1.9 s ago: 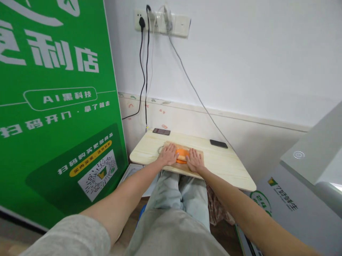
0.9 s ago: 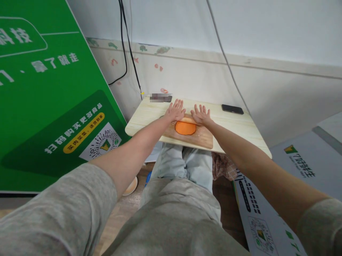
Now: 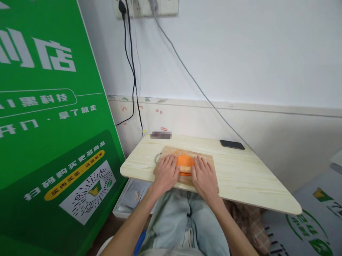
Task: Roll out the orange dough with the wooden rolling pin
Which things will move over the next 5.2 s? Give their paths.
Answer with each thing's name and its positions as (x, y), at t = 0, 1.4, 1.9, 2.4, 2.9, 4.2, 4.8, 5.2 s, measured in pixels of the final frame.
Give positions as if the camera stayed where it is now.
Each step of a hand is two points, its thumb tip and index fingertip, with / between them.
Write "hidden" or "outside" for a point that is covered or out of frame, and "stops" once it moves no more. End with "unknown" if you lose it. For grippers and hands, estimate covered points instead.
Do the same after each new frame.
wooden rolling pin: (185, 169) (193, 154) (195, 156) (194, 155) (195, 154) (190, 155) (195, 155) (195, 154)
orange dough: (185, 164) (184, 164) (184, 168) (180, 160) (182, 162) stops
left hand: (178, 166)/(179, 156) (178, 157)/(180, 153) (182, 160)/(183, 153) (174, 153)/(172, 151) (183, 162)/(183, 155) (187, 167)/(187, 158) (184, 161)/(181, 156) (187, 171)/(185, 158)
right hand: (194, 167)/(193, 157) (200, 159)/(199, 154) (201, 161)/(199, 155) (201, 161)/(200, 154) (201, 159)/(199, 153) (196, 160)/(191, 155) (198, 160)/(195, 154) (198, 160)/(195, 153)

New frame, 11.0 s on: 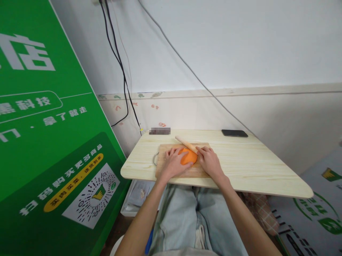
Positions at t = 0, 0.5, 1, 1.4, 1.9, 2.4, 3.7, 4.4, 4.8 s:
left hand: (191, 162)/(189, 154) (189, 165)/(189, 152) (187, 160)/(186, 152) (190, 162)/(187, 154) (191, 162)/(187, 154) (188, 163)/(187, 154) (189, 164)/(189, 155) (190, 166)/(191, 155) (185, 167)/(195, 157)
right hand: (199, 153)/(195, 147) (204, 151)/(200, 148) (199, 153)/(198, 147) (197, 151)/(196, 152) (196, 152)/(195, 153) (195, 155)/(194, 154) (198, 153)/(198, 148) stops

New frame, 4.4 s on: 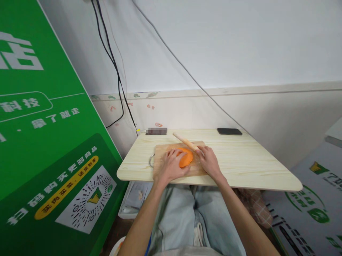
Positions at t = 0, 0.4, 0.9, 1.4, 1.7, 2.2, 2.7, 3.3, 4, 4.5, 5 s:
wooden rolling pin: (190, 145) (188, 146) (183, 150) (183, 151) (183, 155) (183, 163) (182, 156) (182, 154) (182, 162) (182, 164) (182, 152)
left hand: (187, 165)/(187, 155) (182, 167)/(191, 156) (170, 142)/(170, 140) (174, 143)/(175, 141) (172, 148)/(174, 148) (171, 161)/(173, 152) (172, 150)/(173, 147) (170, 149)/(170, 147) (168, 158)/(169, 152) (169, 160)/(169, 153) (170, 145)/(169, 138)
right hand: (197, 150)/(194, 148) (196, 150)/(193, 148) (194, 150)/(191, 150) (193, 145)/(192, 140) (193, 151)/(192, 145) (193, 165)/(194, 152) (192, 153)/(192, 145) (192, 148)/(191, 146) (194, 162)/(190, 154) (194, 165)/(190, 157) (193, 145)/(192, 137)

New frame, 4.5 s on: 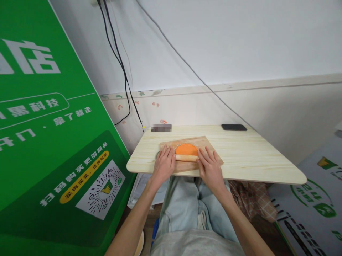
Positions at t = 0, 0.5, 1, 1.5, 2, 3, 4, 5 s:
wooden rolling pin: (186, 158) (186, 147) (187, 153) (188, 157) (187, 146) (186, 145) (186, 142) (188, 142)
left hand: (174, 155)/(174, 148) (175, 141)/(174, 134) (176, 147)/(175, 146) (175, 154)/(174, 146) (176, 138)/(174, 132) (177, 137)/(177, 135) (176, 133)/(177, 133) (179, 137)/(179, 137)
right hand: (198, 159)/(195, 152) (197, 141)/(196, 133) (199, 149)/(197, 144) (199, 157)/(199, 148) (195, 139)/(194, 136) (195, 138)/(195, 136) (192, 134)/(192, 132) (193, 136)/(194, 133)

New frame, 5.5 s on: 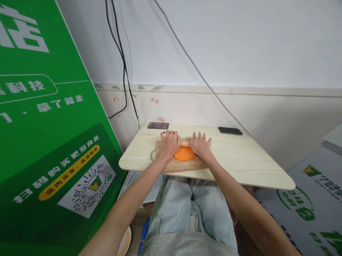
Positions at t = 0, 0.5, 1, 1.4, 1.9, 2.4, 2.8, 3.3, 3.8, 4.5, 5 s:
wooden rolling pin: (185, 144) (186, 145) (185, 145) (185, 141) (186, 142) (182, 141) (181, 141) (181, 142) (184, 144) (187, 142) (191, 139)
left hand: (176, 135)/(178, 136) (177, 135)/(178, 137) (177, 136)/(178, 138) (177, 136)/(176, 140) (175, 136)/(176, 132) (164, 129)/(164, 128) (161, 128)/(162, 128) (161, 128)/(162, 128) (161, 128)/(164, 128) (168, 126)/(172, 127) (181, 149)/(179, 143)
right hand: (193, 139)/(194, 133) (193, 139)/(194, 134) (193, 139)/(194, 135) (192, 137)/(192, 135) (180, 135)/(180, 132) (179, 135)/(181, 129) (179, 135)/(180, 128) (180, 136)/(181, 128) (178, 138)/(180, 131) (191, 144)/(190, 142) (194, 142)/(195, 140)

